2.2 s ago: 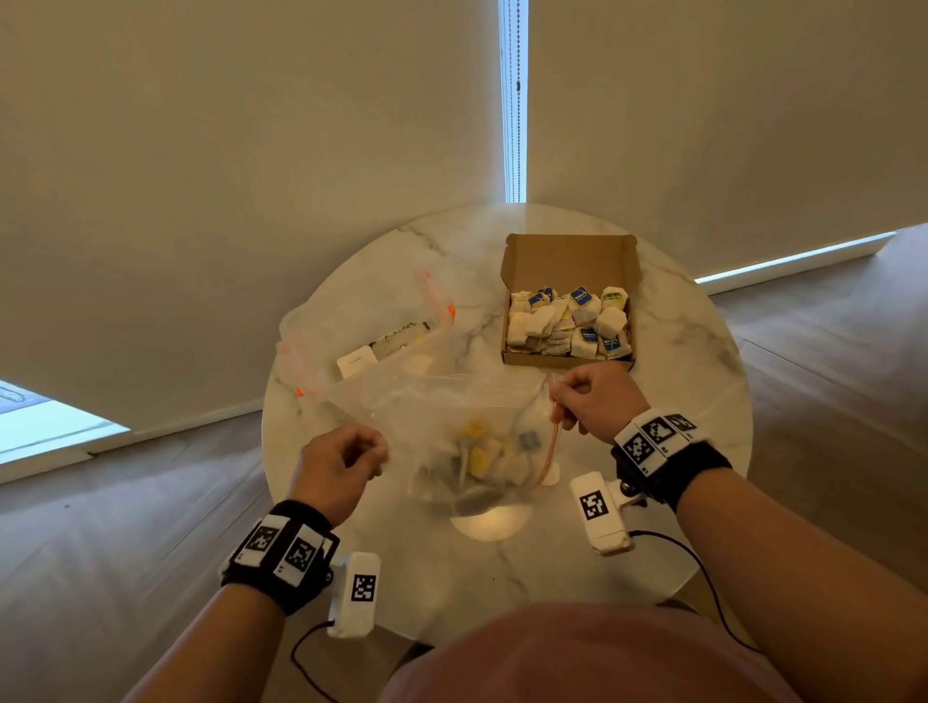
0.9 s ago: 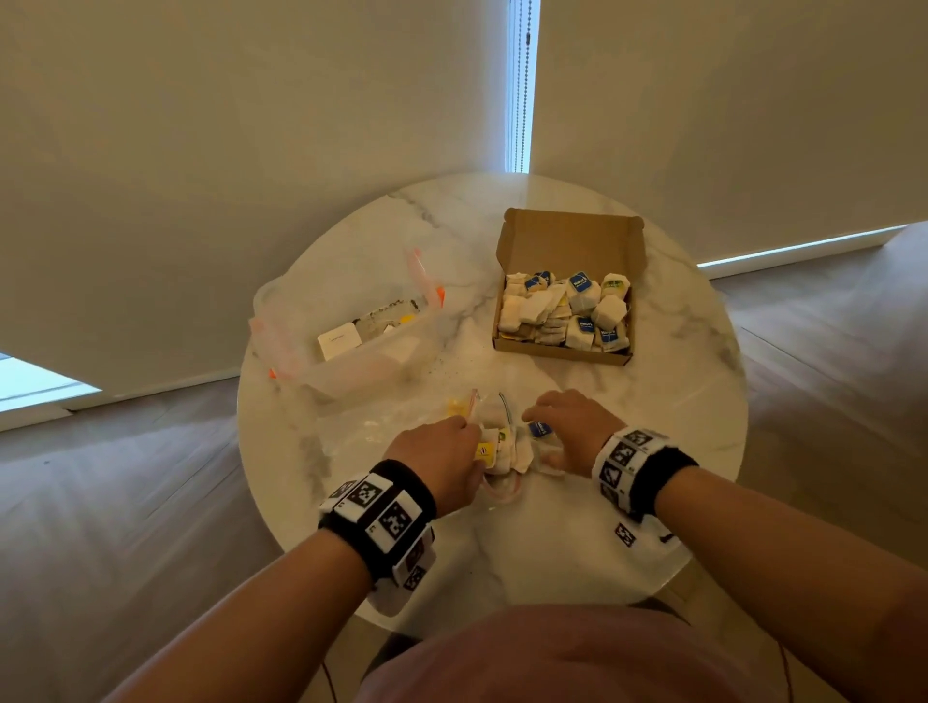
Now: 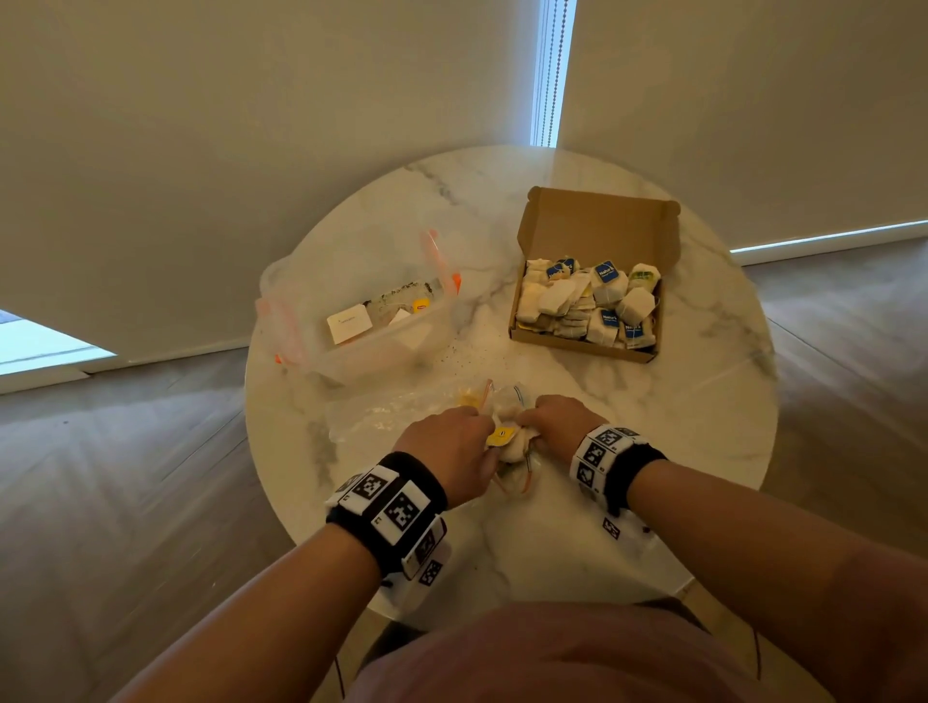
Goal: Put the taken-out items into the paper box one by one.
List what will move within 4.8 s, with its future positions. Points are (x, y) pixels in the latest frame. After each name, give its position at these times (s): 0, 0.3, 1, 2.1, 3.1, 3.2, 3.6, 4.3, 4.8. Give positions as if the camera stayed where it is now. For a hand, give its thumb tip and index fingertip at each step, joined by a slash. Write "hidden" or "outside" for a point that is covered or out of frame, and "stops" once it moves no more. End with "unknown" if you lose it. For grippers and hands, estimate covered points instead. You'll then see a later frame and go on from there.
clear zip bag of tea bags: (457, 428) (457, 426) (475, 458) stops
tea bag with yellow tag: (508, 439) (538, 423) (467, 396) (428, 413) (411, 376) (413, 370) (459, 362) (457, 342) (463, 338)
tea bag with blue tag: hidden hidden hidden (471, 363) (450, 314) (449, 311) (445, 328) hidden hidden
tea bag with yellow tag: hidden hidden hidden hidden hidden hidden (397, 323) (408, 325) (418, 321)
left hand: (499, 444)/(487, 436) (496, 441)/(493, 423) (434, 336)/(493, 359) (438, 331)/(474, 347) (397, 297)/(434, 304) (394, 299)/(432, 306) (429, 320)/(439, 314) (434, 334)/(453, 322) (454, 326)/(454, 330)
right hand: (524, 433)/(509, 419) (559, 423)/(544, 411) (515, 390)/(480, 360) (478, 368)/(464, 341) (424, 387)/(435, 377) (433, 383)/(441, 376) (494, 342)/(484, 333) (489, 317)/(469, 314) (488, 319)/(471, 321)

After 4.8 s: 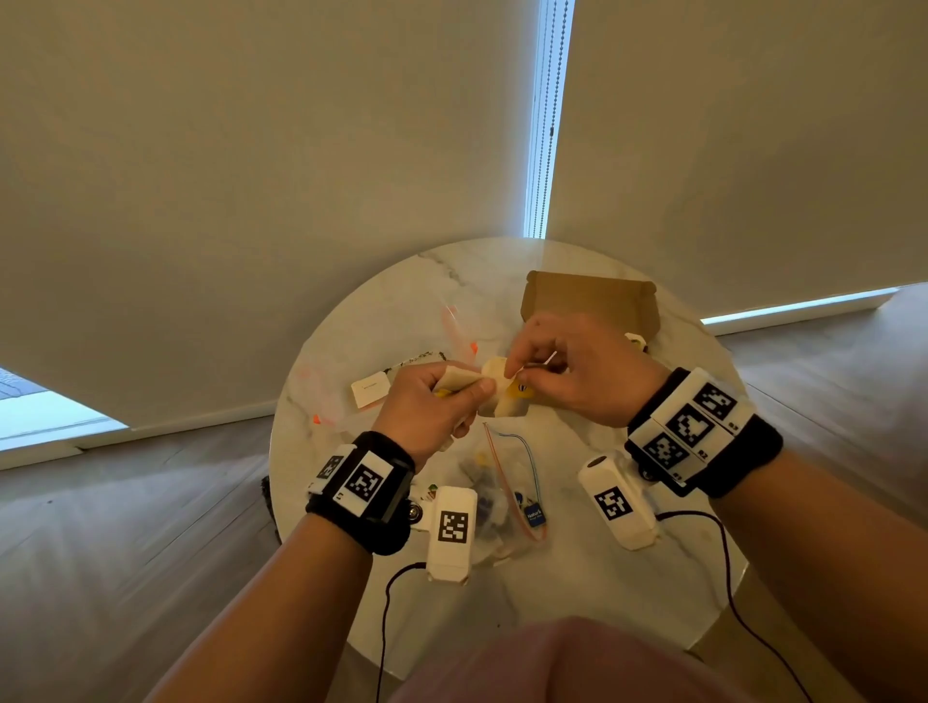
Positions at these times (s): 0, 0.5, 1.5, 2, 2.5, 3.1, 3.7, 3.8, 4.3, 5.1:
tea bag with yellow tag: (509, 387) (510, 391) (531, 376) (566, 360) (625, 371) stops
tea bag with blue tag: hidden hidden hidden (513, 370) (510, 359) (515, 327) (489, 317) (490, 317) (507, 345) (497, 371)
tea bag with yellow tag: (457, 380) (462, 384) (478, 361) (461, 354) (456, 355) (458, 325) (433, 308) (433, 305) (446, 325) (444, 371)
left hand: (487, 384)/(487, 386) (490, 385)/(496, 387) (513, 367)/(517, 361) (498, 359)/(496, 362) (489, 359)/(486, 362) (492, 328)/(491, 328) (474, 306)/(469, 307) (475, 304)/(469, 305) (486, 329)/(483, 329) (480, 376)/(479, 375)
right hand: (517, 376)/(505, 378) (511, 376)/(506, 364) (522, 363)/(521, 354) (568, 343)/(562, 337) (619, 365)/(616, 364) (503, 384)/(488, 367) (512, 412)/(482, 406) (509, 413)/(485, 406) (507, 372)/(492, 377) (503, 356)/(490, 338)

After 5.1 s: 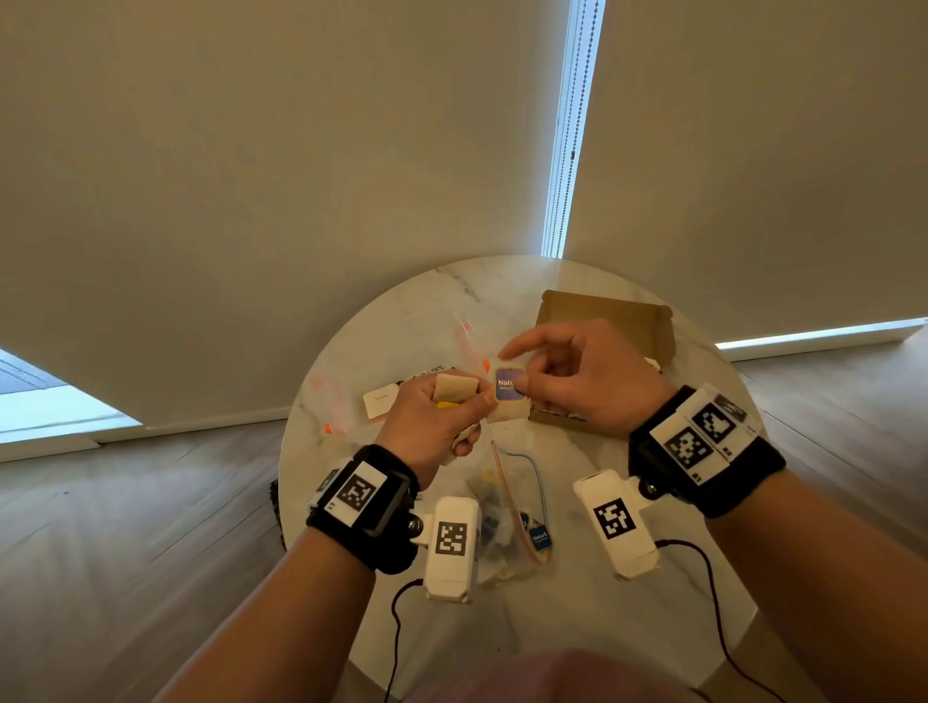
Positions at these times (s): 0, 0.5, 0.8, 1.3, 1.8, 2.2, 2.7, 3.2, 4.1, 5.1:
tea bag with blue tag: (508, 393) (512, 404) (513, 400) (626, 373) (612, 392) stops
tea bag with yellow tag: (455, 388) (461, 384) (468, 376) (459, 374) (461, 374) (463, 374) (467, 399) (468, 427) (516, 373) (470, 408)
left hand: (491, 395)/(489, 395) (500, 389)/(496, 389) (501, 384)/(500, 384) (484, 382)/(486, 385) (485, 386)/(485, 387) (485, 379)/(487, 385) (456, 357)/(490, 374) (451, 371)/(496, 388) (465, 382)/(488, 390) (458, 373)/(492, 391)
right hand: (514, 377)/(503, 359) (521, 391)/(516, 387) (521, 388)/(516, 382) (634, 367)/(633, 362) (612, 390)/(616, 379) (601, 397)/(605, 393) (481, 427)/(474, 397) (471, 407)/(459, 398) (529, 355)/(515, 349) (479, 400)/(469, 403)

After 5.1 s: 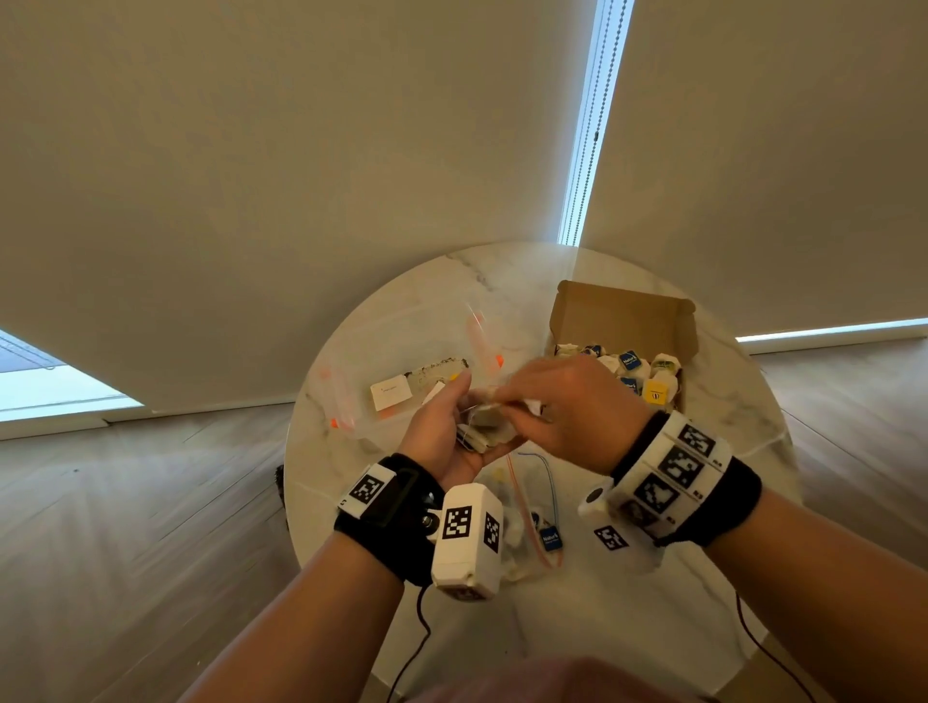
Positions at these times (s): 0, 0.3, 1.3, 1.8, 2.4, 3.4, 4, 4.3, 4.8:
tea bag with yellow tag: (489, 413) (527, 363) (514, 405) (641, 324) (614, 380) (623, 388) stops
tea bag with blue tag: (476, 436) (482, 430) (480, 434) (478, 432) (480, 433) (482, 402) (560, 359) (551, 403) (546, 405)
left hand: (474, 372)/(509, 391) (478, 380)/(502, 396) (514, 394)/(513, 388) (505, 392)/(506, 385) (509, 401)/(508, 397) (458, 359)/(489, 374) (464, 429)/(487, 385) (476, 397)/(486, 377) (489, 395)/(498, 386)
right hand: (499, 405)/(487, 407) (533, 339)/(528, 341) (522, 409)/(518, 407) (642, 313)/(633, 312) (620, 379)/(601, 381) (517, 407)/(501, 372) (567, 341)/(560, 336) (550, 395)/(545, 396) (546, 388)/(539, 391)

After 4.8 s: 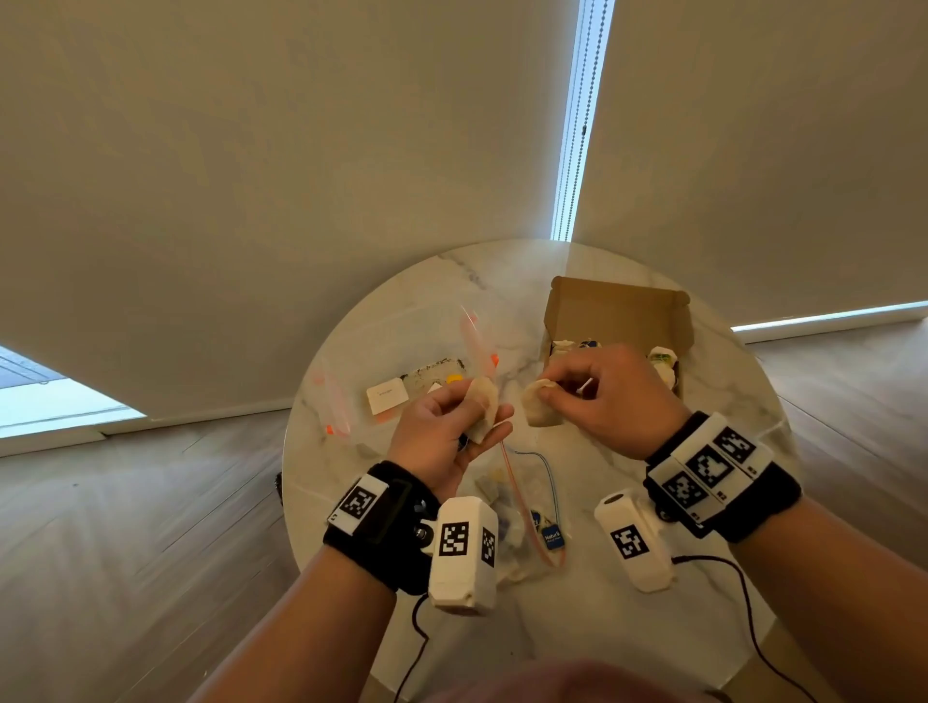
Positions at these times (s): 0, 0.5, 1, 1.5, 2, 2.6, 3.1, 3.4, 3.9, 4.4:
tea bag with blue tag: (541, 404) (527, 380) (521, 390) (522, 375) (523, 362) (513, 344) (520, 353) (505, 336) (472, 333) (511, 366)
left hand: (483, 397)/(491, 387) (527, 413)/(530, 404) (530, 407)/(535, 400) (513, 379)/(516, 370) (504, 351)/(503, 336) (492, 336)/(495, 328) (497, 342)/(505, 333) (487, 327)/(488, 319) (455, 322)/(458, 316) (495, 354)/(498, 345)
right hand: (539, 387)/(533, 391) (533, 372)/(524, 366) (512, 376)/(509, 371) (525, 371)/(527, 371) (520, 409)/(511, 403) (522, 416)/(509, 418) (534, 393)/(516, 406) (528, 410)/(523, 413) (516, 451)/(506, 452) (521, 397)/(511, 408)

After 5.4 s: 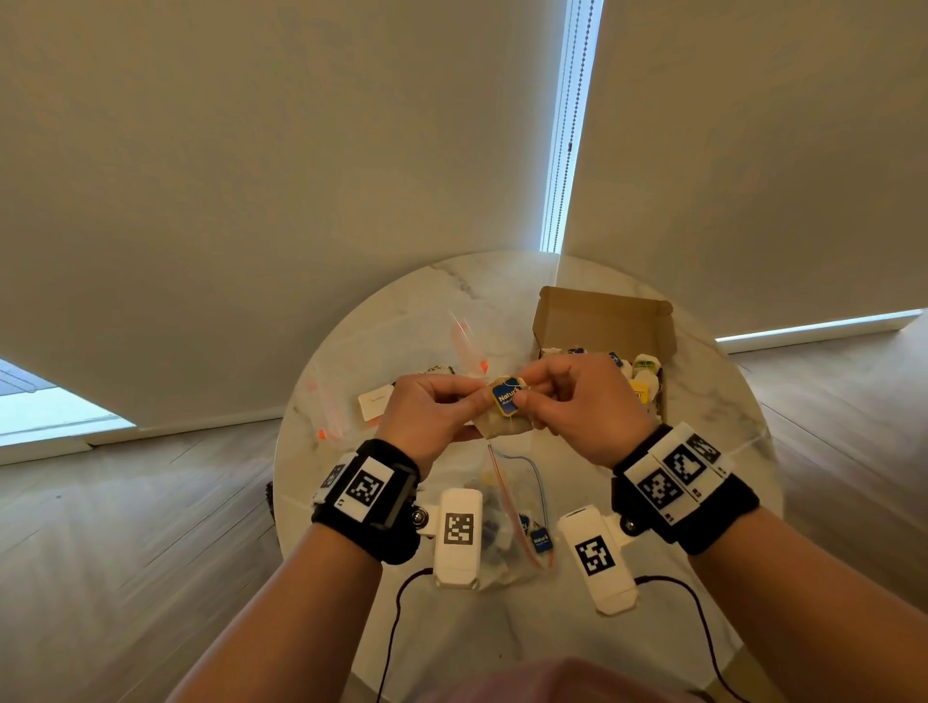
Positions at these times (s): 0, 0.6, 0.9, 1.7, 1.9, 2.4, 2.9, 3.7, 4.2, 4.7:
tea bag with blue tag: (506, 406) (501, 424) (495, 406) (650, 350) (598, 378) (574, 384) stops
left hand: (492, 393)/(497, 388) (480, 397)/(488, 385) (488, 390)/(494, 377) (459, 389)/(465, 379) (462, 392)/(470, 382) (456, 400)/(463, 391) (458, 401)/(465, 393) (495, 508)/(489, 499) (485, 506)/(480, 500) (488, 500)/(479, 499)
right hand: (513, 394)/(507, 385) (508, 412)/(503, 409) (498, 390)/(501, 366) (655, 353)/(663, 346) (603, 379)/(608, 373) (581, 384)/(589, 376) (567, 394)/(577, 389) (517, 536)/(497, 503) (503, 543)/(488, 507) (506, 512)/(501, 500)

